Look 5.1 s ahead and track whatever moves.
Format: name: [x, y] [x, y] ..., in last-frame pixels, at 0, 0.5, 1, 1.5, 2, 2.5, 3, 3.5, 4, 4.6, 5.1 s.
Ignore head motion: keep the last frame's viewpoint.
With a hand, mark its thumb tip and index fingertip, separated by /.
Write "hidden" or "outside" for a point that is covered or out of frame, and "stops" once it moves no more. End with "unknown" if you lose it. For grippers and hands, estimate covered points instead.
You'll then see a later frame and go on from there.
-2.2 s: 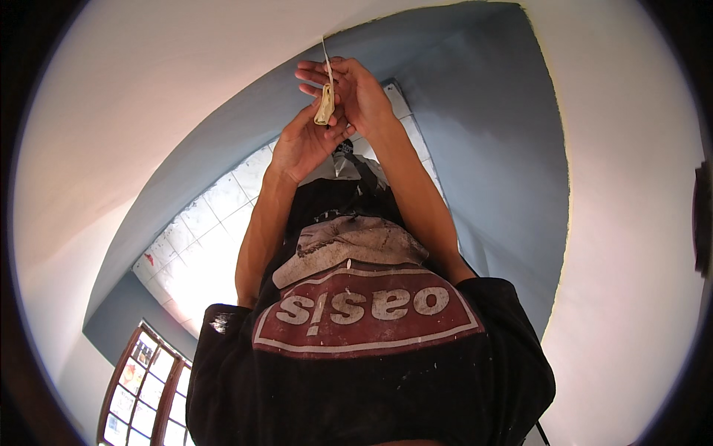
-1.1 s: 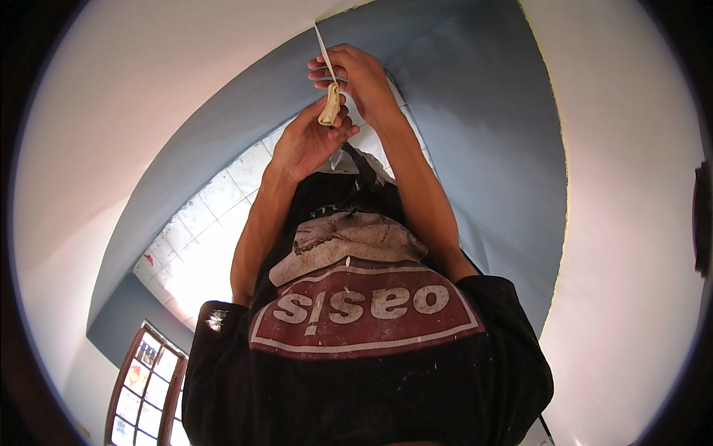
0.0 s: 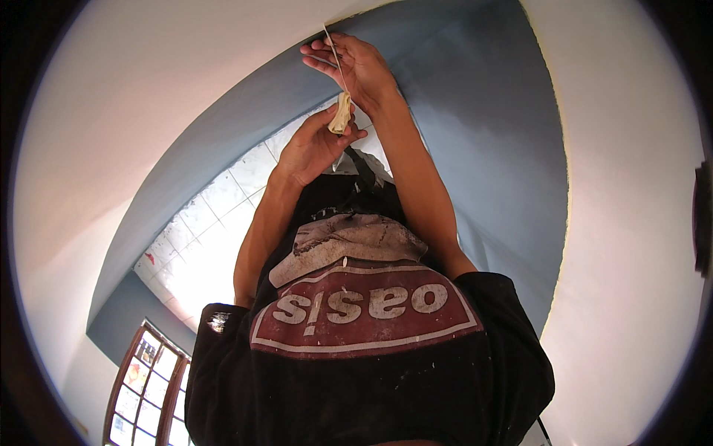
wad of cream masking tape with trailing strip: [341, 114] [360, 123] [376, 130] [387, 132] [389, 134] [390, 136] [358, 135] [354, 144] [329, 141] [364, 103] [357, 104]
left hand: [332, 105]/[353, 110] [351, 112]/[367, 121] [368, 117]/[386, 127] [378, 120]/[395, 131] [381, 121]/[398, 134] [382, 124]/[399, 137] [351, 123]/[365, 136] [347, 132]/[359, 147] [329, 116]/[350, 129] [342, 104]/[364, 107] [344, 94]/[357, 100]
right hand: [338, 34]/[321, 42] [361, 38]/[335, 41] [383, 45]/[353, 46] [389, 46]/[367, 50] [396, 48]/[375, 51] [401, 53]/[382, 56] [392, 67]/[370, 67] [400, 88]/[392, 74] [337, 154]/[334, 132] [353, 106]/[371, 100] [366, 123]/[357, 94]

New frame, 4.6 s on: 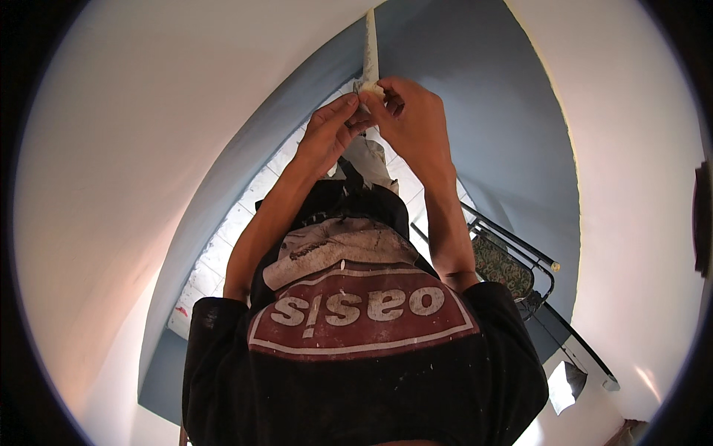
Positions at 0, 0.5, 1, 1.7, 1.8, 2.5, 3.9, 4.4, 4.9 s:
wad of cream masking tape with trailing strip: [371, 93] [365, 95] [364, 64] [367, 57] [368, 55] [365, 56] [378, 63] [391, 64] [394, 67]
left hand: [351, 99]/[371, 96] [348, 89]/[361, 92] [342, 62]/[370, 73] [354, 53]/[370, 56] [355, 51]/[371, 56] [359, 49]/[375, 49] [372, 48]/[386, 57] [382, 51]/[396, 61] [386, 56]/[399, 69]
right hand: [365, 97]/[378, 88] [380, 109]/[366, 84] [381, 68]/[379, 61] [389, 38]/[387, 37] [392, 36]/[387, 35] [367, 23]/[357, 27] [377, 28]/[363, 32] [387, 28]/[374, 33] [389, 20]/[375, 24]

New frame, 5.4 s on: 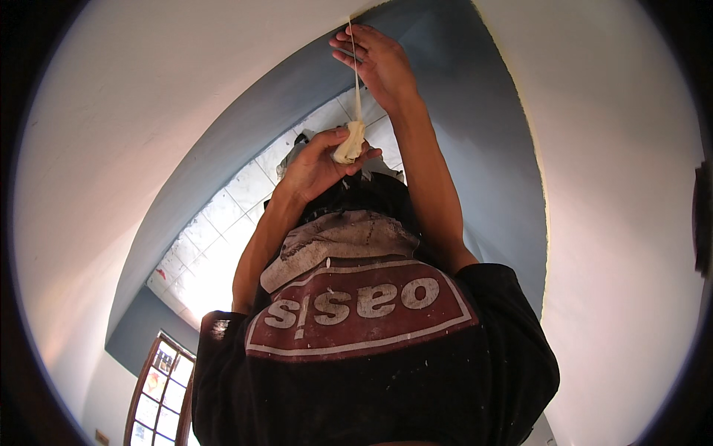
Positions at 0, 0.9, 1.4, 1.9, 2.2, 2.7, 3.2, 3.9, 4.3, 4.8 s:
wad of cream masking tape with trailing strip: [350, 143] [387, 167] [386, 168] [376, 178] [384, 154] [407, 135] [400, 137] [406, 91] [404, 90] [411, 74]
left hand: [342, 128]/[356, 142] [380, 153]/[396, 163] [383, 151]/[390, 170] [371, 151]/[391, 157] [367, 133]/[399, 144] [381, 125]/[407, 127] [383, 115]/[405, 117] [388, 85]/[411, 88] [388, 80]/[405, 82] [389, 66]/[421, 73]
right hand: [358, 28]/[344, 32] [407, 51]/[388, 55] [424, 68]/[394, 67] [391, 192]/[385, 168] [393, 169]/[396, 151] [406, 147]/[414, 131] [402, 160]/[406, 128] [407, 98]/[420, 88] [408, 111]/[412, 77] [418, 88]/[423, 71]

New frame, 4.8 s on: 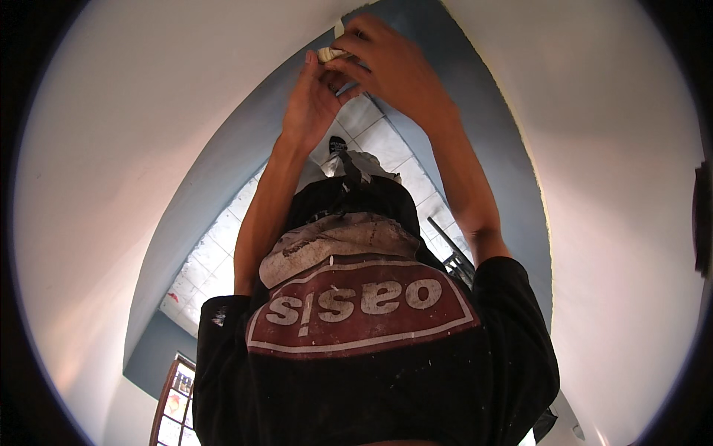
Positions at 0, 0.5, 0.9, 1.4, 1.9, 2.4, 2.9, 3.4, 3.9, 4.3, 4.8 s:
left hand: [306, 52]/[346, 52] [300, 41]/[337, 44] [294, 42]/[342, 52] [304, 40]/[354, 56] [304, 44]/[355, 61] [289, 46]/[342, 57] [285, 46]/[340, 55] [283, 47]/[342, 56] [284, 44]/[344, 58] [284, 43]/[345, 58] [288, 39]/[348, 56]
right hand: [338, 65]/[340, 48] [357, 33]/[354, 27] [344, 28]/[329, 32] [352, 32]/[335, 37] [354, 33]/[335, 36] [344, 24]/[331, 30] [343, 27]/[329, 32] [344, 26]/[330, 30] [347, 24]/[331, 31] [352, 24]/[338, 28] [362, 25]/[343, 29]

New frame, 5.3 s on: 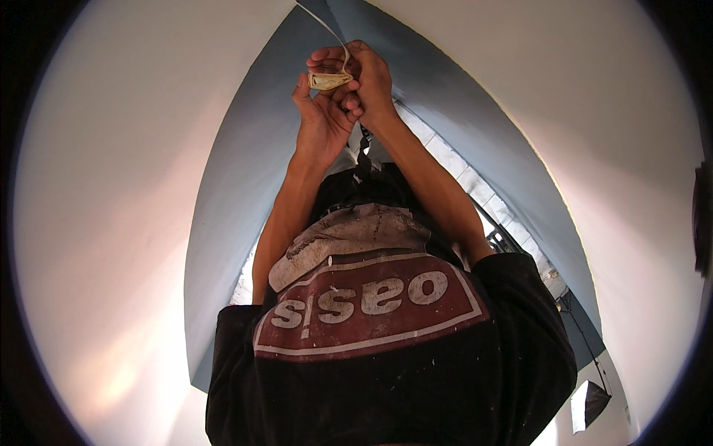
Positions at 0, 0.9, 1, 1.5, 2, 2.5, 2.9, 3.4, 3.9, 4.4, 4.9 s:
wad of cream masking tape with trailing strip: [330, 80] [338, 76] [338, 76] [342, 72] [346, 79] [330, 92] [352, 89] [360, 90] [365, 97] [357, 110] [346, 134]
left hand: [293, 73]/[347, 78] [299, 65]/[358, 75] [298, 64]/[358, 75] [300, 55]/[362, 71] [308, 59]/[364, 74] [301, 83]/[346, 88] [323, 78]/[366, 84] [328, 83]/[373, 90] [336, 89]/[370, 87] [346, 127]/[349, 113] [334, 146]/[325, 121]
right hand: [356, 47]/[337, 54] [373, 45]/[348, 54] [372, 45]/[348, 55] [383, 42]/[360, 52] [376, 42]/[352, 48] [361, 58]/[352, 61] [375, 54]/[372, 41] [356, 102]/[358, 74] [360, 104]/[360, 82] [354, 125]/[359, 100] [360, 101]/[346, 104]

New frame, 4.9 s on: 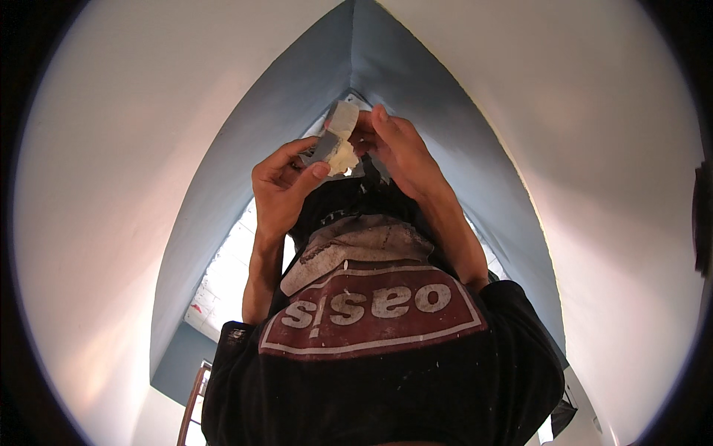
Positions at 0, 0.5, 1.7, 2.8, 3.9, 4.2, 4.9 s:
wad of cream masking tape with trailing strip: [338, 154] [314, 139] [316, 142] [311, 113] [365, 89] [369, 85] [377, 79]
left hand: [324, 165]/[317, 138] [297, 149]/[291, 132] [301, 159]/[294, 124] [296, 124]/[295, 113] [363, 80]/[366, 72] [373, 76]/[375, 74] [380, 72]/[382, 69]
right hand: [358, 123]/[342, 123] [339, 179]/[319, 170] [329, 169]/[339, 126] [310, 125]/[325, 107] [379, 68]/[380, 65] outside outside

